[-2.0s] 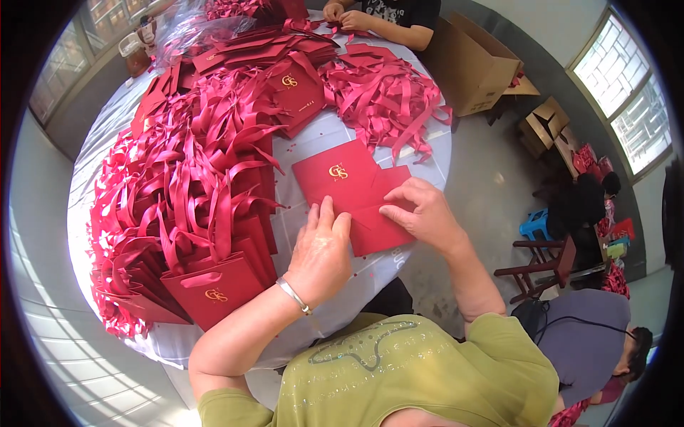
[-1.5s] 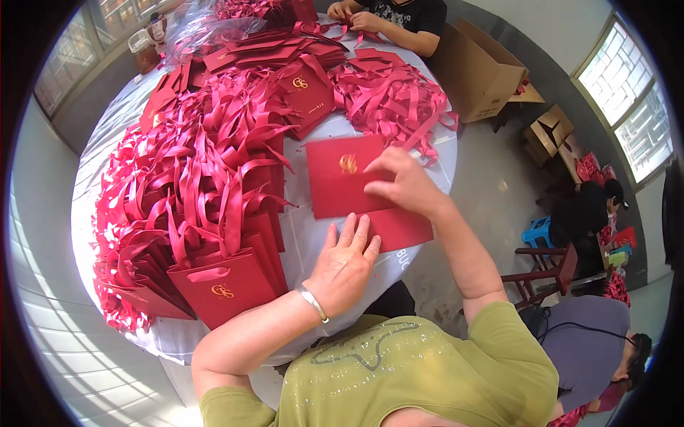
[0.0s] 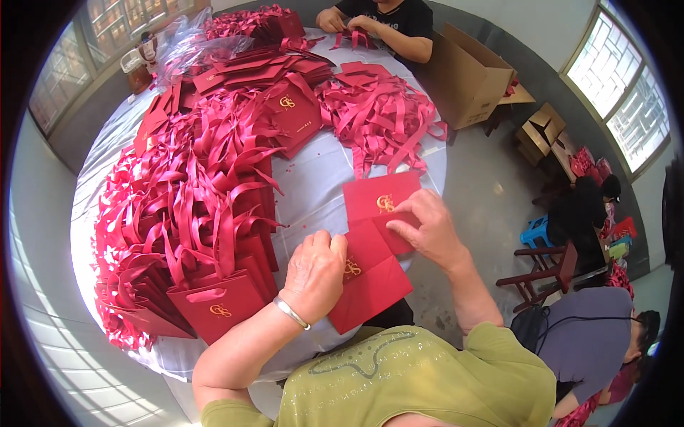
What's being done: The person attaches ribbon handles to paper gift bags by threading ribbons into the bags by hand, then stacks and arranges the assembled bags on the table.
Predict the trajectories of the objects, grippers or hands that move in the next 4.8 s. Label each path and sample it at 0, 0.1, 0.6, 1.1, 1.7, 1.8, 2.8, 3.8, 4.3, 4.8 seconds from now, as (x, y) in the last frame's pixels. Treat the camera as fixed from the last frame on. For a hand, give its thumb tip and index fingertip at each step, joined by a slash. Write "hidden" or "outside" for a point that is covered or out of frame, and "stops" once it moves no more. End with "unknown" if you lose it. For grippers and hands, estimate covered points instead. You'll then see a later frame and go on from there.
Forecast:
red paper gift bag with gold logo: (363, 278) (363, 279) (369, 290) (370, 289) (363, 291) (364, 292) (361, 296) (359, 295) (359, 295) (357, 303)
red paper gift bag with gold logo: (385, 210) (391, 195) (345, 165) stops
pink satin ribbon: hidden hidden hidden hidden (377, 156) (377, 175) (372, 190) (385, 224) (388, 226) (396, 232)
left hand: (334, 267)/(335, 248) (336, 266)/(337, 245) (343, 275)/(343, 255) (348, 276)/(342, 257) (356, 266)/(341, 258) (357, 265)/(343, 258) (357, 264)/(349, 259) (350, 261)/(361, 261) (350, 261)/(356, 262) (349, 261)/(352, 261)
right hand: (392, 226)/(401, 210) (397, 208)/(408, 195) (362, 152)/(366, 144) (377, 125)/(381, 113) (384, 164)/(383, 158) (388, 196)/(388, 188) (365, 138)/(369, 140) (379, 256)/(378, 249) (376, 262)/(376, 258) (367, 270)/(367, 268)

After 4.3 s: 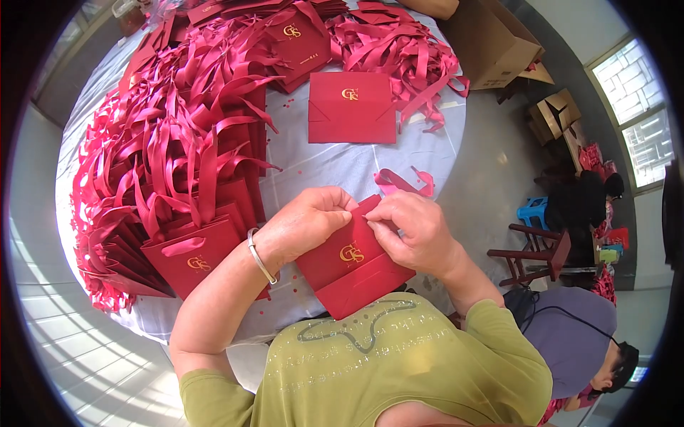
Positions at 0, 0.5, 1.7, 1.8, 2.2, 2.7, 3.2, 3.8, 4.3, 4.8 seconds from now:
red paper gift bag with gold logo: (356, 257) (352, 265) (363, 273) (365, 276) (365, 275) (360, 274) (361, 273) (362, 273) (358, 279) (373, 265)
pink satin ribbon: (398, 181) (406, 189) (397, 232) (392, 233) (391, 234) (394, 235) (398, 257) (406, 242) (358, 189) (369, 200)
left hand: (349, 216)/(356, 218) (347, 215)/(350, 215) (366, 236)/(356, 228) (368, 235)/(357, 227) (369, 239)/(360, 229) (366, 237)/(362, 225) (369, 238)/(367, 227) (362, 234)/(366, 222) (344, 234)/(350, 215) (333, 236)/(342, 225)
right hand: (379, 221)/(380, 217) (367, 229)/(367, 227) (363, 231)/(353, 220) (349, 193)/(347, 180) (355, 151)/(356, 138) (428, 243)/(422, 225) (436, 316)/(433, 308) (457, 277)/(461, 267) (367, 233)/(372, 227) (382, 227)/(382, 219)

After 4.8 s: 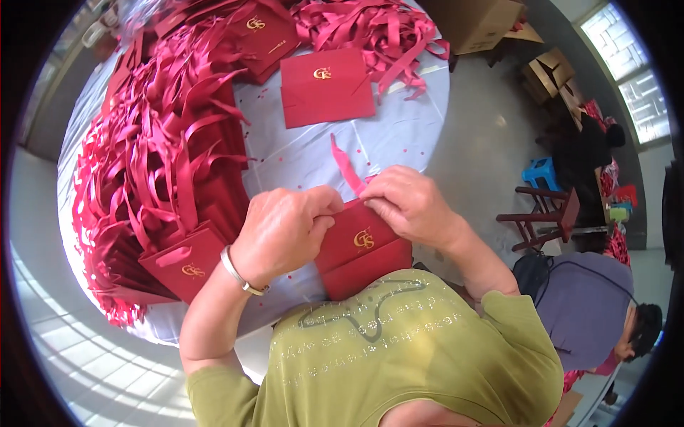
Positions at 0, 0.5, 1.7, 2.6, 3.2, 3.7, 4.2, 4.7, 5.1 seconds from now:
red paper gift bag with gold logo: (364, 246) (362, 248) (345, 264) (367, 251) (367, 250) (371, 255) (373, 253) (379, 252) (379, 252)
pink satin ribbon: (353, 179) (350, 189) (352, 189) (374, 202) (373, 211) (382, 231) (381, 243) (366, 188) (371, 218)
left hand: (321, 221)/(327, 209) (319, 215)/(326, 213) (324, 215)/(330, 217) (341, 231)/(341, 226) (338, 221)/(336, 220) (341, 231)/(346, 230) (337, 234)/(341, 227) (346, 235)/(340, 219) (344, 234)/(339, 213)
right hand: (370, 205)/(369, 196) (370, 200)/(367, 186) (345, 228)/(348, 230) (398, 197)/(387, 183) (392, 202)/(399, 212) (350, 215)/(339, 212) (345, 222)/(338, 209) (340, 152)/(341, 143) (341, 133)/(347, 130)

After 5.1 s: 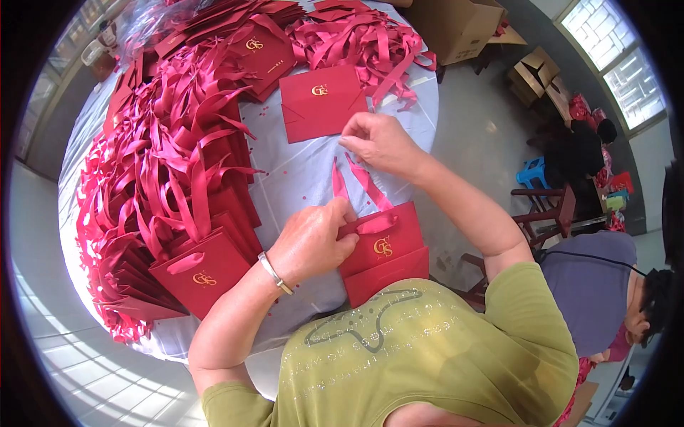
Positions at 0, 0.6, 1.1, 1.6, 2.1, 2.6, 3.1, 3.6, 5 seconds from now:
red paper gift bag with gold logo: (384, 254) (385, 254) (384, 254) (386, 254) (387, 255) (388, 256) (390, 260) stops
pink satin ribbon: (374, 222) (376, 223) (376, 223) (377, 224) (379, 225) (379, 224) (385, 232) (390, 235) (385, 231)
left hand: (349, 239)/(343, 219) (353, 237)/(349, 224) (352, 238)/(349, 225) (352, 240)/(348, 223) (353, 241)/(349, 224) (353, 241)/(350, 224) (359, 245)/(356, 228) (364, 252)/(362, 237) (359, 248)/(360, 232)
right hand: (340, 143)/(346, 140) (350, 160)/(351, 152) (345, 156)/(336, 153) (335, 161)/(331, 157) (345, 155)/(337, 155) (341, 165)/(346, 156) (341, 140)/(351, 149) (356, 179)/(375, 174) (348, 150)/(355, 142)

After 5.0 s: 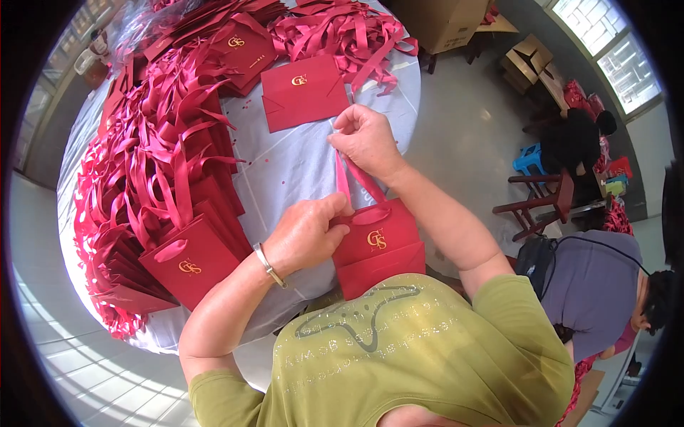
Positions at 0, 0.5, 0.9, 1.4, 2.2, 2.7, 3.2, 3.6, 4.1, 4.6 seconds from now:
red paper gift bag with gold logo: (377, 248) (375, 247) (377, 246) (377, 250) (376, 250) (377, 250) (379, 252) (379, 224) (388, 184) (301, 116)
pink satin ribbon: (369, 215) (369, 214) (368, 214) (371, 217) (367, 217) (367, 218) (369, 221) (359, 194) (345, 162) (255, 92)
left hand: (343, 232)/(343, 217) (341, 229)/(343, 216) (340, 227)/(339, 215) (341, 230)/(340, 222) (343, 229)/(339, 217) (345, 228)/(340, 217) (345, 227)/(342, 215) (337, 202)/(333, 199) (331, 177)/(334, 172) (359, 217)/(358, 214)
right hand: (330, 137)/(336, 129) (340, 134)/(347, 125) (345, 137)/(352, 129) (351, 146)/(356, 140) (389, 215)/(394, 210) (372, 201)/(375, 197) (340, 196)/(351, 194) (426, 186)/(421, 180) (422, 192)/(413, 170) (341, 147)/(311, 121)

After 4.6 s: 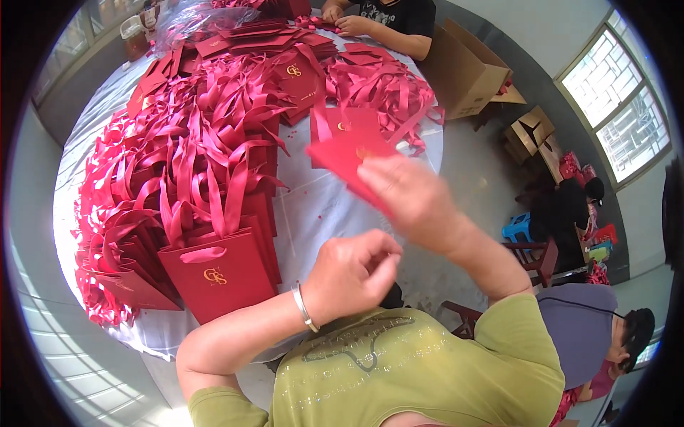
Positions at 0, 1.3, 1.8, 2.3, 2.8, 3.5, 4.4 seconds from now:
red paper gift bag with gold logo: (358, 162) (357, 247) (350, 262) (355, 264) (356, 265) (359, 269) (362, 278)
pink satin ribbon: (323, 128) (337, 188) (334, 195) (336, 202) (336, 202) (339, 200) (324, 217)
pink satin ribbon: hidden (398, 133) (405, 182) (403, 179) (402, 180) (402, 173) (398, 226)
left hand: (392, 259)/(391, 256) (338, 232)/(338, 222) (341, 230)/(337, 214) (338, 229)/(335, 225) (340, 231)/(337, 227) (349, 232)/(341, 229) (361, 245)/(347, 237)
right hand: (385, 197)/(368, 170) (399, 160)/(398, 156) (360, 259)/(363, 252) (373, 230)/(374, 222) (366, 235)/(364, 225) (361, 222)/(360, 215) (354, 238)/(345, 230)

